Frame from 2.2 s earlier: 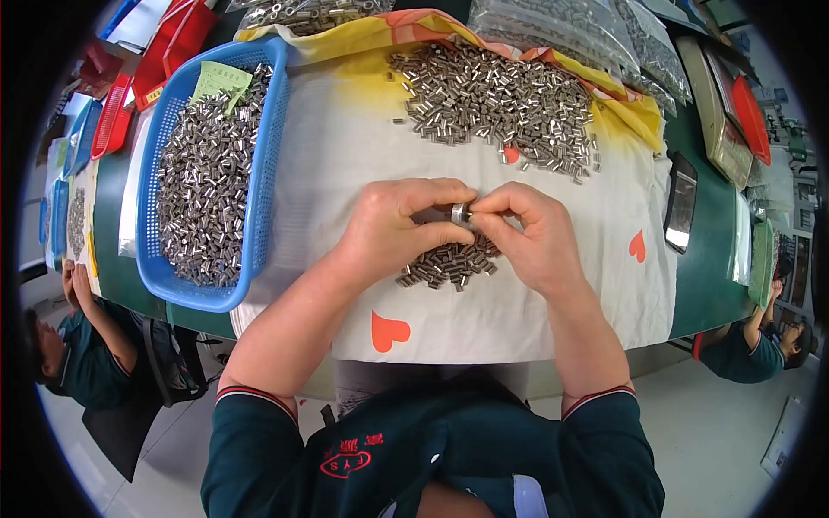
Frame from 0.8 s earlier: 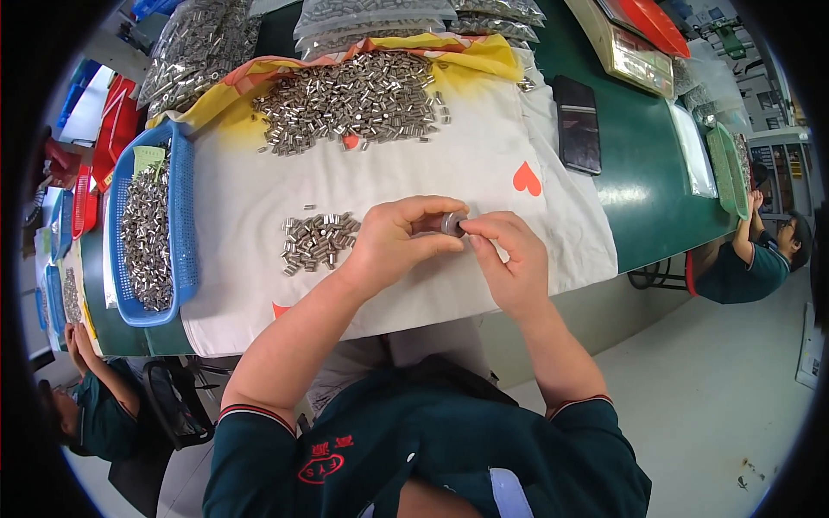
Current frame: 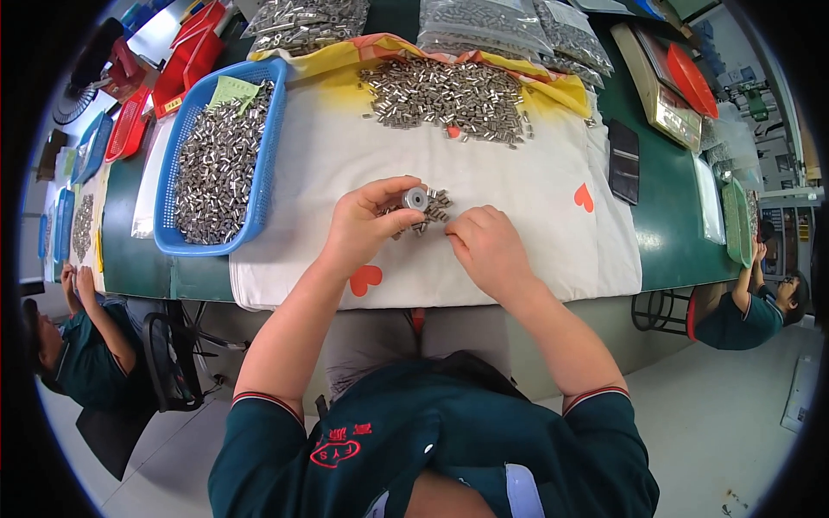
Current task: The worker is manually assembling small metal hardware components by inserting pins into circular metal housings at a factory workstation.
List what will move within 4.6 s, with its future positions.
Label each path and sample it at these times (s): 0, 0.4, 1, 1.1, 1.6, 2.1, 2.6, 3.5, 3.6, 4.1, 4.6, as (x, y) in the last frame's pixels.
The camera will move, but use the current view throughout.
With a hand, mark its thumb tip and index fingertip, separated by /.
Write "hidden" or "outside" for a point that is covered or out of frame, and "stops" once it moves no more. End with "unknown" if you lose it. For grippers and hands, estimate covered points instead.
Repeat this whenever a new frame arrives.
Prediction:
round steel ring gauge: (416, 199) (431, 166) (433, 193) (433, 197) (424, 170) (427, 183) (425, 164) (437, 185) (435, 182) (430, 173) (422, 160)
small steel pin: hidden hidden (448, 132) (447, 149) (430, 168) hidden hidden hidden hidden hidden hidden
left hand: (416, 214)/(416, 185) (433, 180)/(436, 152) (433, 212)/(437, 186) (431, 214)/(437, 188) (424, 187)/(427, 158) (427, 199)/(430, 172) (425, 181)/(429, 154) (434, 201)/(438, 175) (435, 203)/(438, 175) (430, 190)/(433, 163) (423, 175)/(425, 150)
right hand: (456, 238)/(453, 233) (476, 145)/(473, 143) (450, 140)/(453, 134) (453, 151)/(452, 143) (437, 173)/(437, 165) (440, 181)/(440, 171) (457, 151)/(457, 147) (453, 154)/(452, 146) (452, 142)/(453, 133) (457, 148)/(457, 141) (438, 164)/(434, 155)

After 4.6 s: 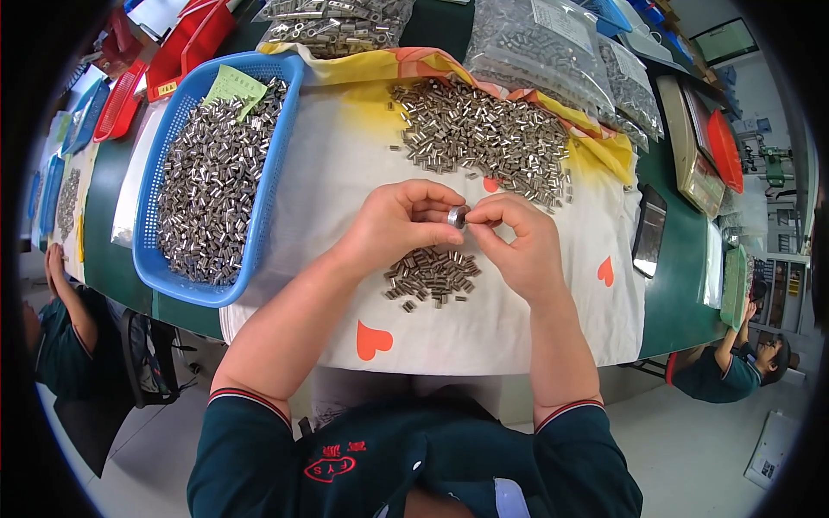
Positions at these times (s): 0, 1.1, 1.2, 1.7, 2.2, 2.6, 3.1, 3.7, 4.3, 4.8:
round steel ring gauge: (457, 216) (458, 212) (457, 213) (457, 229) (461, 223) (460, 222) (455, 205) (457, 216) (469, 248) (457, 207)
left hand: (456, 236)/(461, 203) (456, 227)/(460, 197) (455, 230)/(459, 200) (458, 246)/(462, 217) (462, 243)/(465, 213) (461, 240)/(465, 213) (454, 222)/(457, 191) (456, 232)/(459, 206) (465, 270)/(469, 238) (454, 224)/(461, 189)
right hand: (476, 226)/(474, 215) (480, 216)/(479, 209) (477, 226)/(475, 218) (474, 238)/(475, 226) (493, 182)/(496, 180) (489, 185)/(487, 178) (475, 219)/(472, 211) (471, 227)/(472, 217) (489, 171)/(487, 166) (477, 208)/(478, 200)

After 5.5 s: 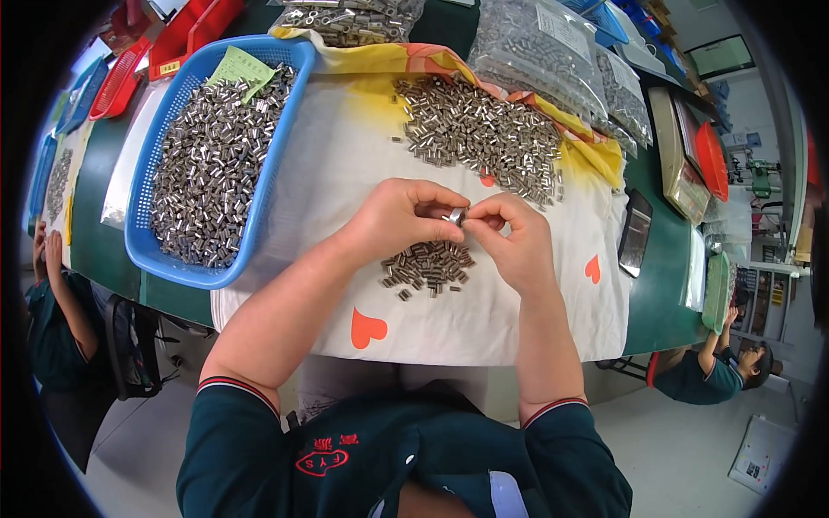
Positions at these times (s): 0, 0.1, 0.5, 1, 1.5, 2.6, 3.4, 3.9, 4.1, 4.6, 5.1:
round steel ring gauge: (457, 218) (461, 229) (455, 205) (452, 201) (427, 202) (456, 226) (451, 205) (456, 223) (454, 208) (452, 200) (452, 198)
left hand: (457, 234)/(459, 207) (459, 246)/(464, 219) (455, 220)/(460, 195) (450, 213)/(455, 186) (423, 215)/(429, 186) (456, 244)/(462, 218) (452, 222)/(453, 197) (455, 241)/(458, 214) (455, 226)/(459, 200) (451, 215)/(457, 189) (452, 210)/(458, 187)
right hand: (470, 224)/(473, 211) (479, 220)/(482, 207) (485, 186)/(487, 179) (469, 205)/(471, 197) (446, 215)/(451, 206) (483, 177)/(481, 175) (466, 215)/(465, 206) (476, 177)/(473, 171) (477, 186)/(476, 180) (467, 208)/(468, 200) (463, 215)/(462, 202)

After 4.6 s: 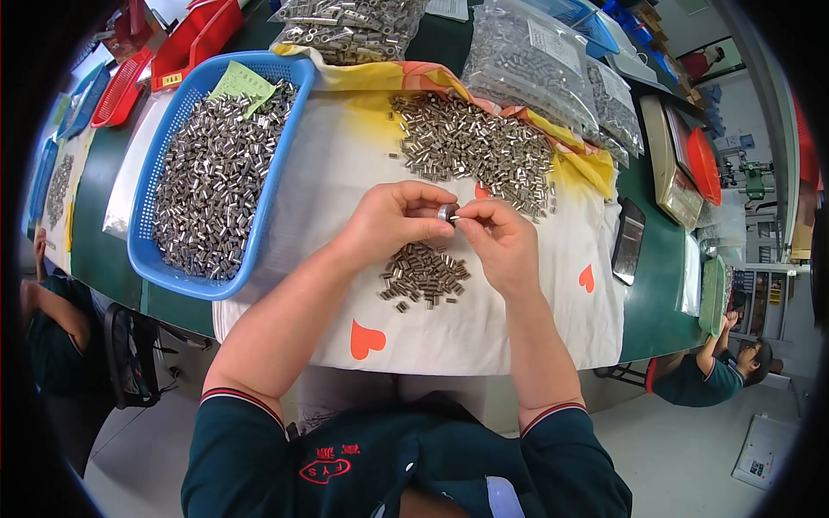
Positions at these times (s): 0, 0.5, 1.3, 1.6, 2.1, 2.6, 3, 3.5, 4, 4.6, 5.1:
round steel ring gauge: (447, 214) (447, 211) (451, 226) (449, 212) (447, 212) (452, 229) (449, 219) (449, 219) (454, 239) (449, 216) (447, 215)
left hand: (446, 228)/(452, 203) (447, 223)/(453, 200) (452, 245)/(457, 219) (448, 226)/(452, 199) (448, 228)/(452, 204) (450, 242)/(454, 218) (451, 236)/(454, 209) (450, 235)/(453, 209) (454, 257)/(459, 227) (448, 228)/(451, 204) (447, 226)/(452, 202)
right hand: (461, 220)/(462, 213) (458, 228)/(457, 215) (473, 207)/(472, 200) (466, 217)/(467, 205) (460, 222)/(461, 213) (473, 219)/(473, 213) (494, 199)/(497, 194) (464, 229)/(463, 221) (472, 226)/(478, 224) (466, 216)/(468, 213) (462, 223)/(461, 217)

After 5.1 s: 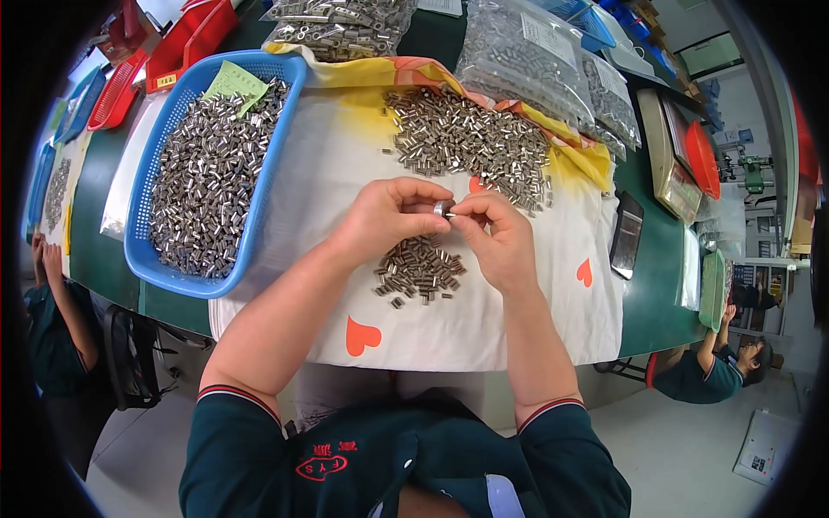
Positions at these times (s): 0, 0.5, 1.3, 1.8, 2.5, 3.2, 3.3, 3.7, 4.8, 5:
round steel ring gauge: (443, 210) (441, 225) (418, 209) (416, 211) (443, 249) (438, 215) (439, 211) (440, 214) (443, 217) (441, 211)
left hand: (443, 221)/(448, 197) (442, 240)/(447, 214) (413, 221)/(419, 189) (414, 224)/(422, 194) (437, 259)/(444, 234) (437, 227)/(443, 203) (439, 222)/(443, 198) (436, 230)/(442, 203) (446, 231)/(450, 208) (443, 225)/(447, 201)
right hand: (458, 218)/(457, 212) (459, 220)/(458, 212) (464, 206)/(464, 204) (437, 225)/(442, 221) (509, 199)/(509, 197) (494, 196)/(496, 191) (480, 209)/(483, 203) (459, 226)/(459, 219) (489, 193)/(485, 189) (483, 192)/(480, 188)

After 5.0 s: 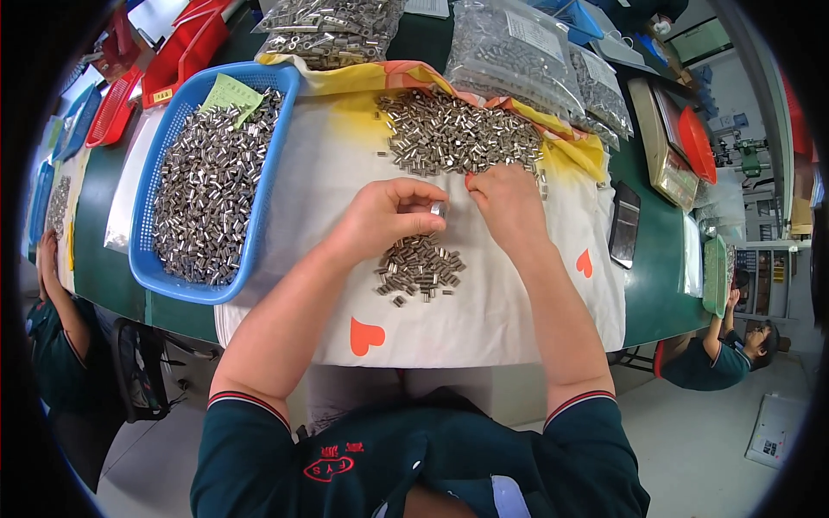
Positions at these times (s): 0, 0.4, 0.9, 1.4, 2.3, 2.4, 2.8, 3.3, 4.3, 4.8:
round steel ring gauge: (438, 210) (445, 200) (452, 208) (433, 234) (412, 213) (424, 213) (423, 230) (498, 220) (460, 280) (498, 262)
left hand: (440, 223)/(443, 200) (444, 213)/(450, 188) (453, 223)/(458, 200) (433, 246)/(441, 222) (387, 205)/(403, 196) (394, 205)/(406, 193) (402, 217)/(413, 198) (394, 215)/(402, 198) (449, 282)/(452, 270) (425, 285)/(425, 282)
right hand: (479, 189)/(476, 185) (481, 201)/(477, 193) (462, 219)/(462, 210) (448, 238)/(451, 222) (456, 237)/(452, 211) (452, 241)/(452, 215) (438, 245)/(439, 226) (486, 237)/(498, 205) (456, 299)/(464, 265) (488, 278)/(495, 252)

